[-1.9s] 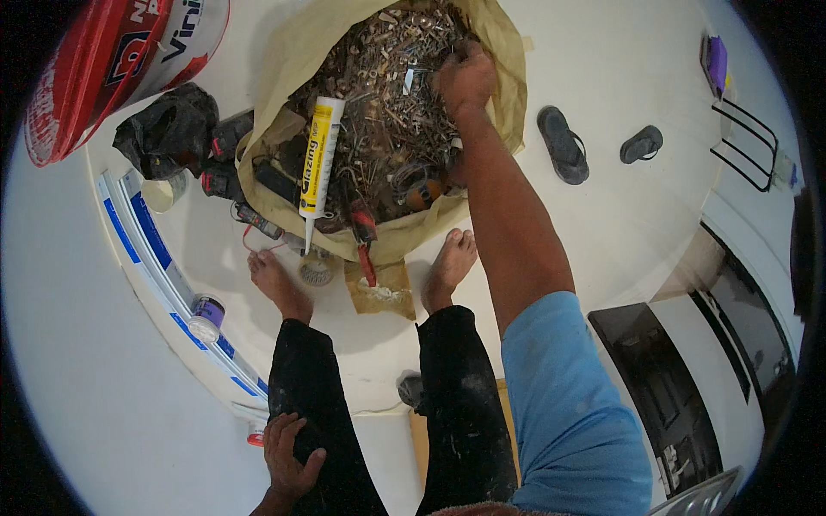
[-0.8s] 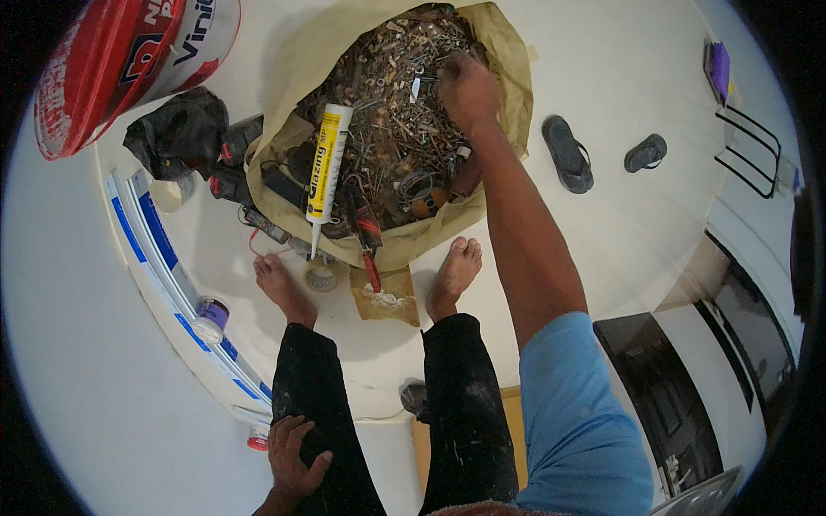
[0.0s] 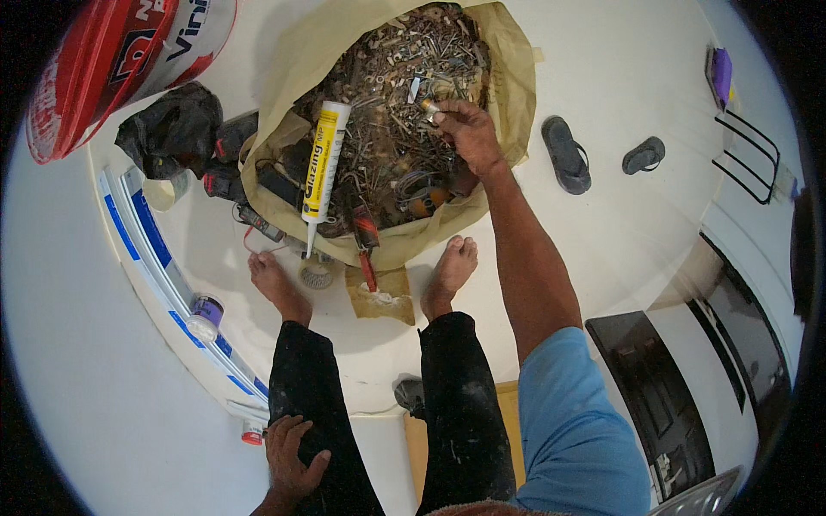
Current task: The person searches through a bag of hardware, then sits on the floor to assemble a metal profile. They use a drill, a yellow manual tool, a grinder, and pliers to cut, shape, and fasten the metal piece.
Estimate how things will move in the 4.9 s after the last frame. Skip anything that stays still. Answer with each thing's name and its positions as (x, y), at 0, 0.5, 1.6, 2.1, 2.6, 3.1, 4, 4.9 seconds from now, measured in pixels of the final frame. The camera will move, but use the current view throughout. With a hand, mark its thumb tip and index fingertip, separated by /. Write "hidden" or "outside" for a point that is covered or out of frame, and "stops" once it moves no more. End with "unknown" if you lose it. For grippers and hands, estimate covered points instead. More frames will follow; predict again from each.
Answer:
right hand: (435, 116)/(436, 111) (429, 114)/(427, 110) (424, 55)/(437, 52) (432, 66)/(428, 67) (422, 44)/(440, 38) (431, 85)/(426, 85) (446, 103)/(456, 94) (455, 115)/(474, 108)

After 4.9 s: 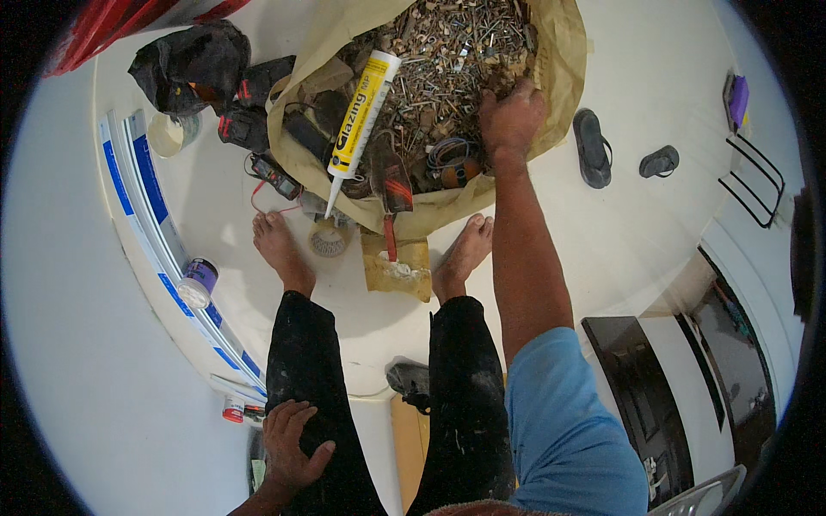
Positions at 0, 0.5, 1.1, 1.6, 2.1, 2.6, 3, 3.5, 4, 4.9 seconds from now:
yellow and white sealant tube: (361, 117) (361, 117) (366, 117) (466, 70) stops
right hand: (495, 91)/(514, 87) (422, 108)/(434, 89) (349, 105)/(405, 93) (416, 124)/(425, 127) (424, 127)/(424, 131) (491, 126)/(496, 122) (388, 150)/(401, 128) (444, 155)/(455, 142) (390, 129)/(384, 111) (430, 146)/(429, 138)

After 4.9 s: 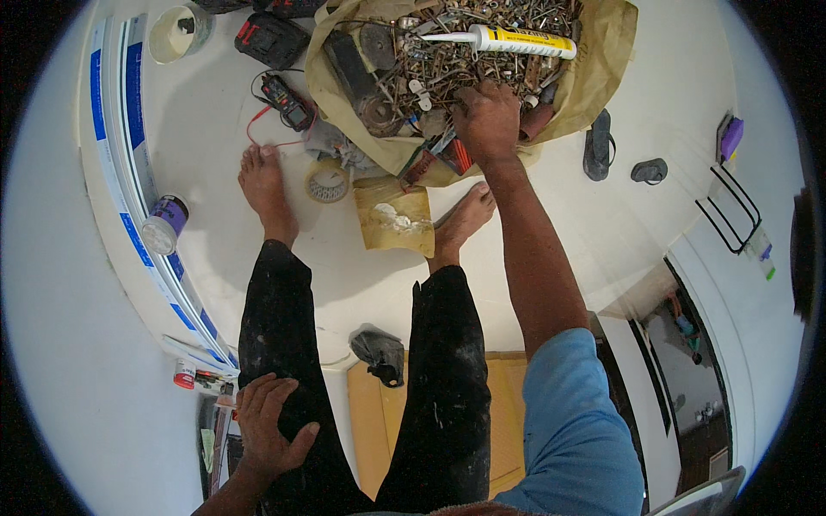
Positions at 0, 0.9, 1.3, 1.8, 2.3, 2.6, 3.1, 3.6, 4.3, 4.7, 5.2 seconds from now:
thin metal drill bit: hidden hidden hidden hidden hidden hidden hidden (500, 206) outside outside hidden
left hand: (318, 423)/(290, 385) (319, 424)/(295, 386) (319, 424)/(294, 386) (319, 423)/(292, 384) (317, 425)/(291, 385) (316, 425)/(290, 385) (313, 423)/(288, 387) (506, 204)/(524, 212) outside outside (269, 478)/(281, 469)
right hand: (460, 103)/(461, 94) (390, 118)/(399, 108) (401, 137)/(406, 132) (431, 101)/(436, 90) (456, 106)/(465, 99) (435, 112)/(439, 97) (442, 127)/(452, 128) (530, 209)/(513, 214) outside outside (189, 419)/(182, 412)

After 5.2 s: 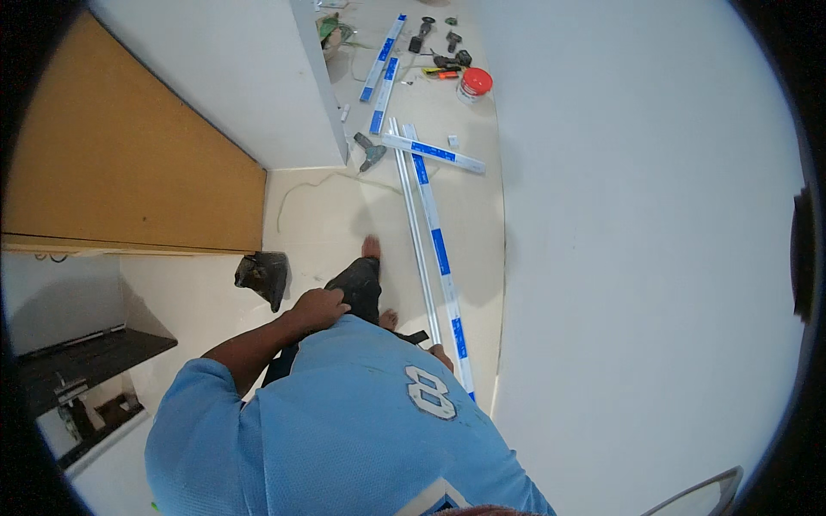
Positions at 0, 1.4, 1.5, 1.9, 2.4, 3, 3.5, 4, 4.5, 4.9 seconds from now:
thin metal drill bit: hidden (491, 63) (491, 55) (444, 47) (395, 43) (361, 83) (411, 83) (412, 41) (391, 12) (389, 21)
black and silver cordless impact driver: (452, 61) (452, 61) (452, 61) (452, 61) (452, 61) hidden hidden hidden (429, 5) (420, 13)
left hand: (351, 311)/(336, 304) (451, 60)/(450, 64) (456, 53)/(456, 57) (461, 39)/(468, 48) (387, 42)/(393, 43) (359, 82)/(357, 84) (405, 82)/(405, 84) (407, 41)/(411, 41) (382, 17)/(384, 17) (387, 20)/(389, 19)
right hand: (424, 349)/(428, 352) (495, 60)/(499, 62) (496, 52)/(499, 54) (457, 18)/(457, 21) (400, 40)/(394, 43) (436, 56)/(435, 54) (433, 55)/(433, 55) (439, 40)/(435, 41) (430, 14)/(418, 9) (423, 25)/(410, 25)

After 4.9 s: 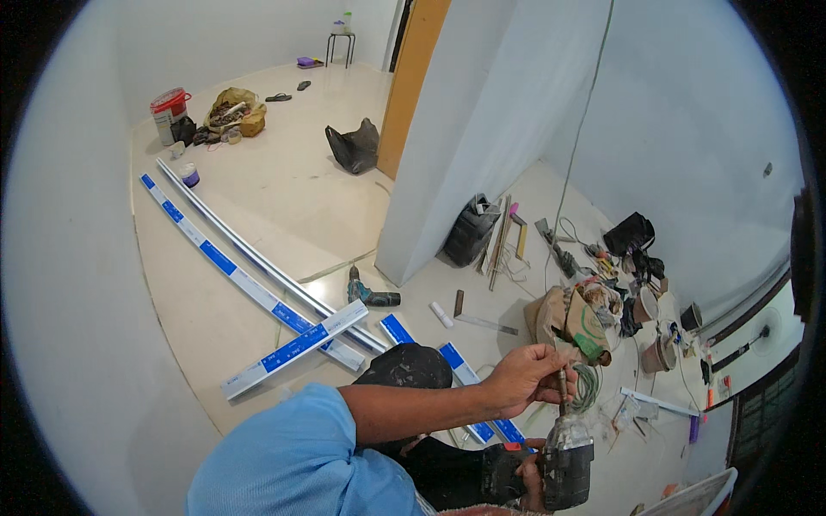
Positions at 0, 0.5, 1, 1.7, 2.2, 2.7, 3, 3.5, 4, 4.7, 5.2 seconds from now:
thin metal drill bit: (560, 360) (559, 380) (573, 393) (613, 406) (590, 405) (574, 375) (554, 377) (590, 495) hidden hidden outside
black and silver cordless impact driver: (558, 464) (552, 479) (564, 488) (586, 499) (568, 505) (563, 500) (548, 511) outside outside outside outside
short aluminium profile with blue film: (296, 348) (296, 348) (296, 348) (307, 336) (340, 322) (426, 351) (438, 368) (441, 374) (485, 430) (475, 456) (465, 456)
left hand: (562, 348)/(565, 365) (552, 375)/(564, 392) (565, 378)/(579, 395) (336, 345)/(340, 302) (341, 318)/(371, 253) (427, 332)/(455, 277) (456, 352)/(488, 321) (458, 341)/(479, 323) (480, 433)/(507, 421) (470, 468)/(509, 443) (460, 470)/(503, 449)
right hand: (524, 465)/(537, 441) (529, 475)/(544, 459) (532, 478)/(546, 466) (551, 492)/(581, 470) (529, 495)/(564, 470) (528, 492)/(555, 458) (513, 499)/(550, 470) outside (424, 508)/outside (509, 488)/(512, 482) (489, 480)/(489, 476)

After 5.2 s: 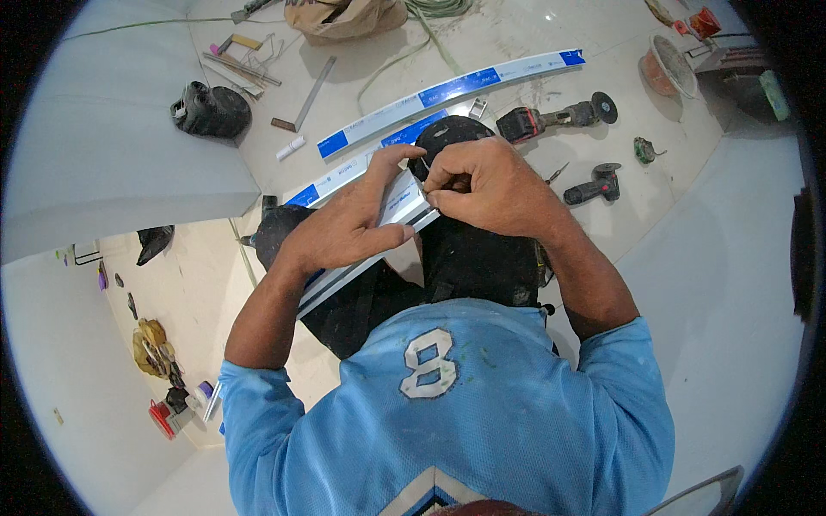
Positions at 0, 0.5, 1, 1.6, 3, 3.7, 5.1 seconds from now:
thin metal drill bit: (559, 172) (559, 172) (559, 172) (559, 172) (564, 168) (529, 37) (332, 173)
black and silver cordless impact driver: (543, 258) (543, 258) (543, 258) (543, 258) (567, 228) (619, 146) (465, 197)
short aluminium profile with blue film: (370, 239) (364, 243) (360, 244) (360, 243) (314, 231) (291, 246) (303, 244)
left hand: (406, 235)/(410, 151) (405, 244)/(416, 166) (391, 238)/(416, 163) (390, 233)/(410, 175) (358, 182)/(378, 142) (315, 193)/(329, 156) (335, 194)/(345, 159)
right hand: (439, 199)/(437, 192) (438, 192)/(453, 191) (429, 195)/(443, 191) (427, 187)/(433, 183) (539, 218)/(546, 207) (583, 153)/(584, 129) (446, 226)/(382, 151)

